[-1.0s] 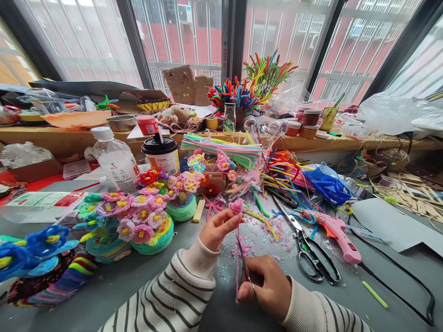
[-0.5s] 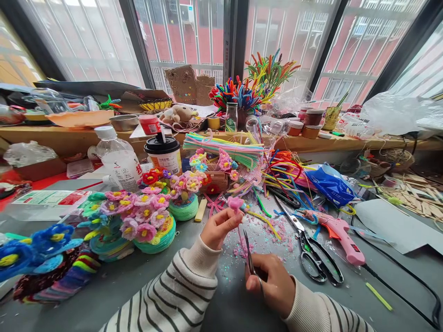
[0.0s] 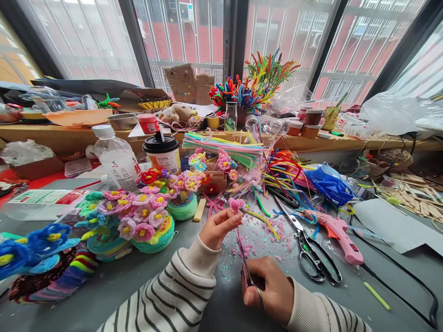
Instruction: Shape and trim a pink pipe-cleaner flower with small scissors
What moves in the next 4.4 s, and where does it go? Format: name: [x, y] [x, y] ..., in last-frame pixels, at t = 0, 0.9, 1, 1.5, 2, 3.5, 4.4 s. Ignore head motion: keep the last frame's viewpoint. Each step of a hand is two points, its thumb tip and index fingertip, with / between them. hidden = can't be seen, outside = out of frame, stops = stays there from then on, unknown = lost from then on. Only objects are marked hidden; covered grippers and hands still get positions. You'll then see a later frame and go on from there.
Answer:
pink pipe-cleaner flower: [237, 206] [229, 200] [230, 200] [234, 203] [233, 202] [227, 189] [231, 189]
small metal scissors: [246, 266] [246, 258] [247, 258] [247, 258] [247, 263] [261, 240] [247, 263]
left hand: [240, 218]/[233, 225] [236, 211]/[230, 218] [236, 212]/[231, 218] [239, 215]/[236, 220] [237, 213]/[235, 219] [243, 218]/[239, 218] [242, 218]/[239, 220]
right hand: [243, 295]/[254, 297] [236, 276]/[260, 284] [240, 279]/[257, 287] [236, 280]/[257, 287] [235, 285]/[255, 288] [247, 253]/[244, 270] [245, 292]/[253, 299]

